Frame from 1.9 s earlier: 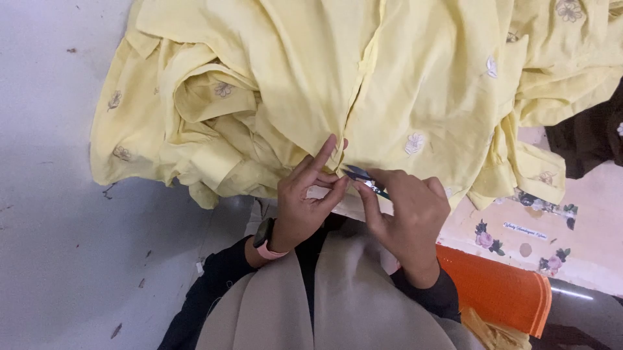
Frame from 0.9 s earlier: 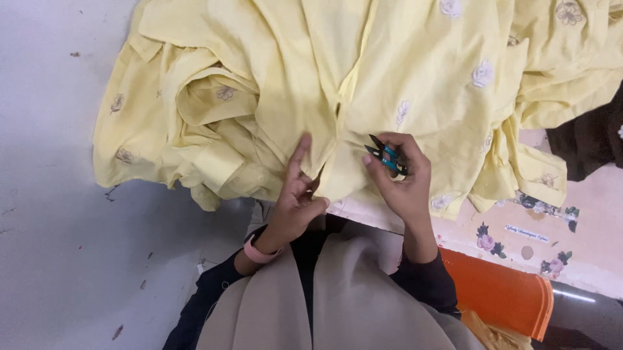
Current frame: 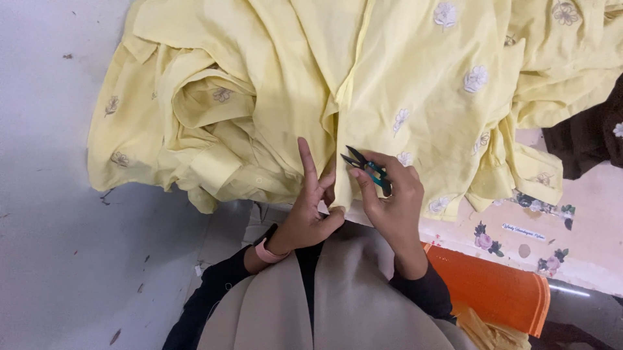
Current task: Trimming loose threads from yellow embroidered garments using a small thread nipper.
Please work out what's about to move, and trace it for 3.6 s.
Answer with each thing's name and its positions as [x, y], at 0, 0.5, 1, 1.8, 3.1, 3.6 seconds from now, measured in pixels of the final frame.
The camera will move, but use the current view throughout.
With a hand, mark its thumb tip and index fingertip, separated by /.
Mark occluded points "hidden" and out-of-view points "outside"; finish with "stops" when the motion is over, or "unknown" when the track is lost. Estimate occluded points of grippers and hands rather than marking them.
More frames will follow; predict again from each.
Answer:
teal thread nipper: [369, 169] [378, 175] [411, 172] [418, 180] [370, 154] [353, 169]
left hand: [340, 209]/[298, 141] [358, 211]/[308, 147] [359, 176]/[301, 118] [346, 158]/[341, 148] [323, 164]/[301, 141] [314, 176]/[287, 148]
right hand: [351, 167]/[361, 155] [362, 166]/[370, 161] [391, 163]/[396, 165] [396, 174]/[413, 166] [358, 144]/[350, 143] [340, 171]/[345, 153]

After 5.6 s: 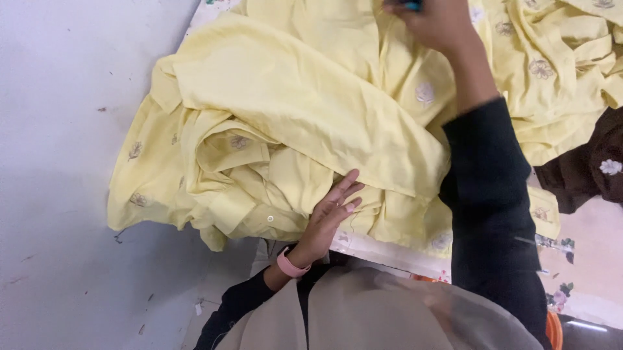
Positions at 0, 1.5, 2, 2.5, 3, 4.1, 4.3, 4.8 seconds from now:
teal thread nipper: hidden [398, 208] [404, 209] [426, 217] [419, 218] [465, 231] [445, 221] [392, 205]
yellow embroidered shirt: [360, 117] [368, 127] [373, 127] stops
left hand: [352, 204]/[355, 171] [363, 199]/[348, 171] [374, 201]/[358, 170] [391, 207]/[384, 180] [386, 207]/[378, 182] [366, 199]/[350, 164] [372, 207]/[356, 170] [361, 199]/[345, 170]

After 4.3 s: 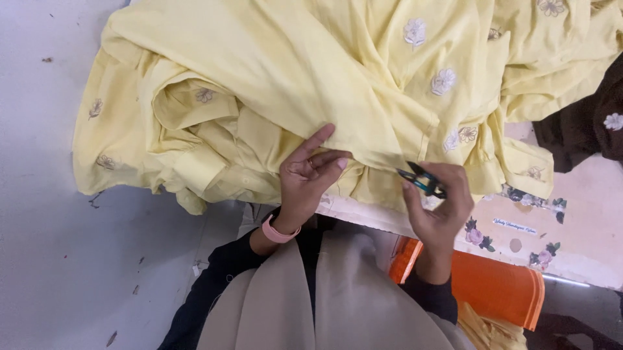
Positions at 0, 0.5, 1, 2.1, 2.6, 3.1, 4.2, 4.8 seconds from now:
teal thread nipper: [423, 181] [365, 164] [361, 163] [378, 184] [342, 185] [364, 184] [343, 172] [344, 173]
yellow embroidered shirt: [350, 78] [350, 80] [349, 82] [344, 82] [339, 85] stops
left hand: [345, 166]/[328, 126] [335, 158]/[318, 127] [335, 160]/[318, 129] [320, 161]/[303, 133] [328, 181]/[312, 148] [330, 185]/[320, 154] [314, 170]/[293, 132] [312, 172]/[293, 136]
right hand: [402, 176]/[422, 165] [348, 162]/[359, 149] [346, 162]/[355, 150] [353, 176]/[363, 170] [323, 174]/[326, 170] [337, 178]/[340, 181] [326, 176]/[334, 161] [327, 175]/[334, 162]

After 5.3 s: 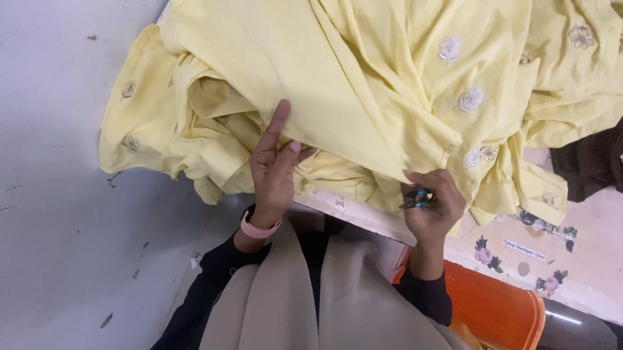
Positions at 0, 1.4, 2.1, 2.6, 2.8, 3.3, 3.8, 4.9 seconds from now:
teal thread nipper: [420, 198] [470, 203] [385, 178] [379, 176] [378, 175] [392, 186] [363, 178] [354, 173]
yellow embroidered shirt: [370, 87] [382, 89] [380, 90] [374, 90] [373, 90] [376, 91] [379, 94] [381, 95]
left hand: [297, 144]/[283, 109] [359, 164]/[350, 139] [355, 173]/[348, 143] [354, 176]/[348, 146] [354, 174]/[348, 144] [327, 160]/[311, 125] [337, 180]/[325, 144] [325, 173]/[312, 136]
right hand: [401, 177]/[405, 176] [440, 201]/[463, 183] [368, 177]/[378, 166] [363, 177]/[372, 165] [363, 176]/[372, 166] [378, 176]/[382, 172] [350, 177]/[358, 166] [342, 172]/[350, 160]

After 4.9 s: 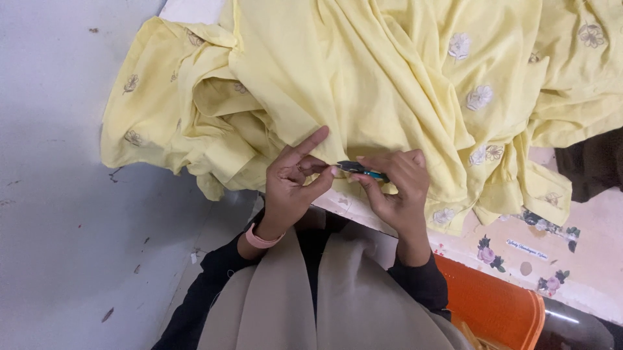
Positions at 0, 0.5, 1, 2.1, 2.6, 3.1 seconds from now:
teal thread nipper: [362, 171] [372, 180] [366, 191] [384, 183] [440, 179] hidden
yellow embroidered shirt: [389, 92] [389, 92] [389, 91] [387, 91] [387, 88] [439, 140]
left hand: [331, 171]/[318, 133] [322, 164]/[309, 132] [337, 169]/[333, 141] [321, 161]/[308, 121] [262, 132]/[233, 101] [342, 155]/[368, 107]
right hand: [349, 170]/[357, 159] [358, 168]/[356, 165] [353, 181]/[346, 182] [366, 164]/[368, 164] [421, 152]/[428, 158] [462, 191]/[489, 184]

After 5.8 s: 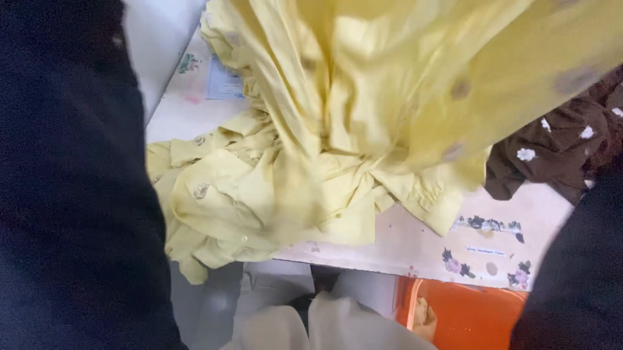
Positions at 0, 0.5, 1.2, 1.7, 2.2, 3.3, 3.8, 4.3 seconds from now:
teal thread nipper: hidden hidden [392, 205] [376, 244] [366, 231] [366, 233] [366, 237] [359, 232]
yellow embroidered shirt: hidden hidden [355, 126] [359, 141] [357, 144] stops

